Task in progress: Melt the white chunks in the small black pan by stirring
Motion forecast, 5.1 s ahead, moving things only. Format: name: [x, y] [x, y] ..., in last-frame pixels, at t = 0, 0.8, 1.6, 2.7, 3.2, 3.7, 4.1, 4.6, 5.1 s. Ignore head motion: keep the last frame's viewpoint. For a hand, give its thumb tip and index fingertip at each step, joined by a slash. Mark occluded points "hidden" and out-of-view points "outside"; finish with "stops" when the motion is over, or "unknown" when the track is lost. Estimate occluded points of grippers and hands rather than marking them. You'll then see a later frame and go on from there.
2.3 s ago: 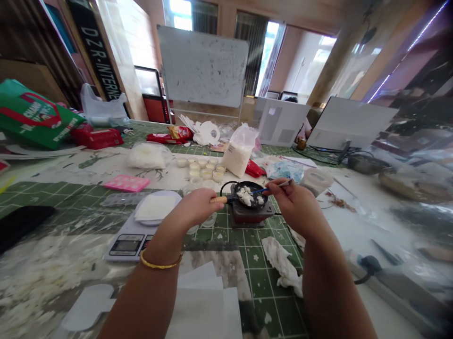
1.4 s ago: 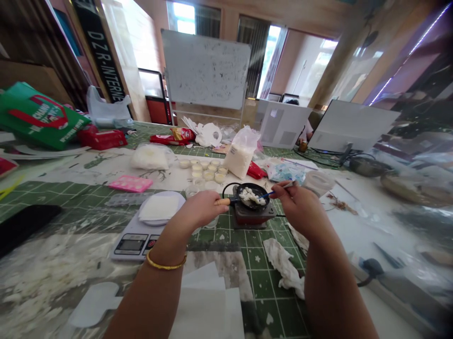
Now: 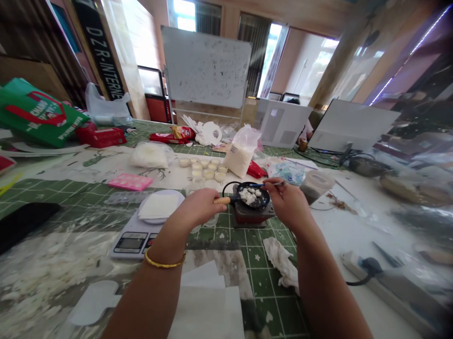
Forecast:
right hand: [269, 185]/[264, 185] [272, 187]/[267, 196] [272, 188]/[268, 197] [278, 183]/[272, 191] [274, 189]/[271, 199] [274, 186]/[270, 193] [269, 188]/[265, 192] [272, 184]/[267, 186] [265, 187]/[260, 190]

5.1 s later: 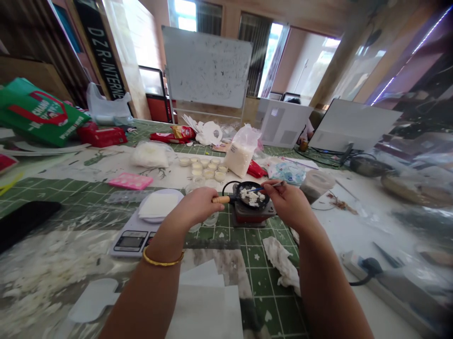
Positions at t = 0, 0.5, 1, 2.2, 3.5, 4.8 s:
thin blue-purple metal spoon: [269, 186] [268, 188] [278, 190] [269, 182] [273, 190] [265, 187]
right hand: [264, 185]/[259, 188] [270, 187]/[265, 190] [274, 186]/[269, 197] [270, 183]/[265, 182] [276, 186]/[273, 196] [263, 188]/[259, 192]

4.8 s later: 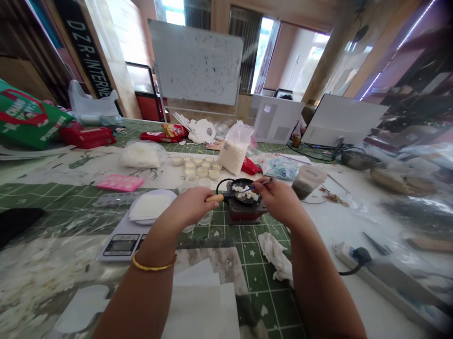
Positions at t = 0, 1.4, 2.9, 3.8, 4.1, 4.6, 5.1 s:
thin blue-purple metal spoon: [258, 184] [269, 182] [270, 184] [259, 183] [258, 182] [253, 182] [268, 179]
right hand: [256, 184]/[252, 189] [267, 181]/[262, 189] [268, 181]/[263, 190] [254, 184]/[250, 190] [253, 182]/[250, 186] [253, 182]/[248, 186] [265, 178]/[261, 185]

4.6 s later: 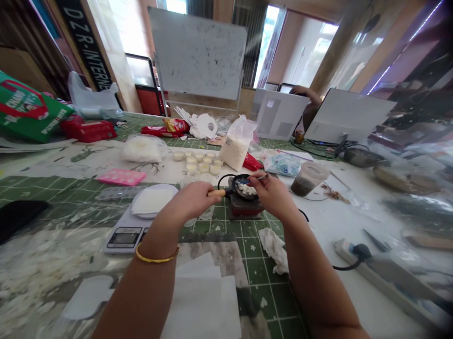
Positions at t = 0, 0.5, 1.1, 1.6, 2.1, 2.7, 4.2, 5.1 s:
thin blue-purple metal spoon: [256, 179] [271, 176] [272, 181] [268, 182] [269, 177] [263, 178] [268, 180] [268, 179]
right hand: [256, 179]/[251, 182] [269, 175]/[264, 182] [270, 178]/[267, 187] [269, 179]/[266, 188] [267, 177]/[262, 182] [261, 178]/[257, 181] [264, 179]/[261, 186] [266, 177]/[260, 184]

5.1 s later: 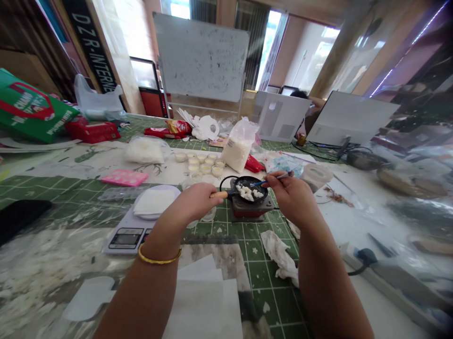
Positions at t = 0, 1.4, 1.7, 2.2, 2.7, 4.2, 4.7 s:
thin blue-purple metal spoon: [271, 180] [262, 184] [270, 184] [276, 180] [271, 183] [268, 183] [274, 183]

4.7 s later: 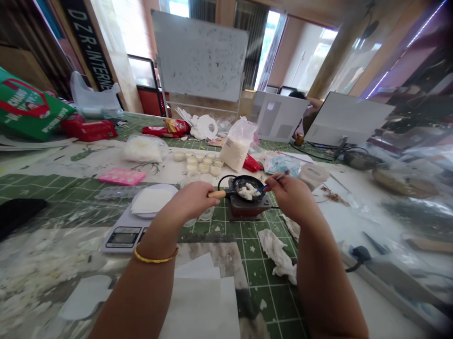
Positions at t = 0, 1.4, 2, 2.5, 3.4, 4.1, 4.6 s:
thin blue-purple metal spoon: [271, 183] [268, 186] [268, 184] [261, 181] [273, 179] [267, 183] [265, 181]

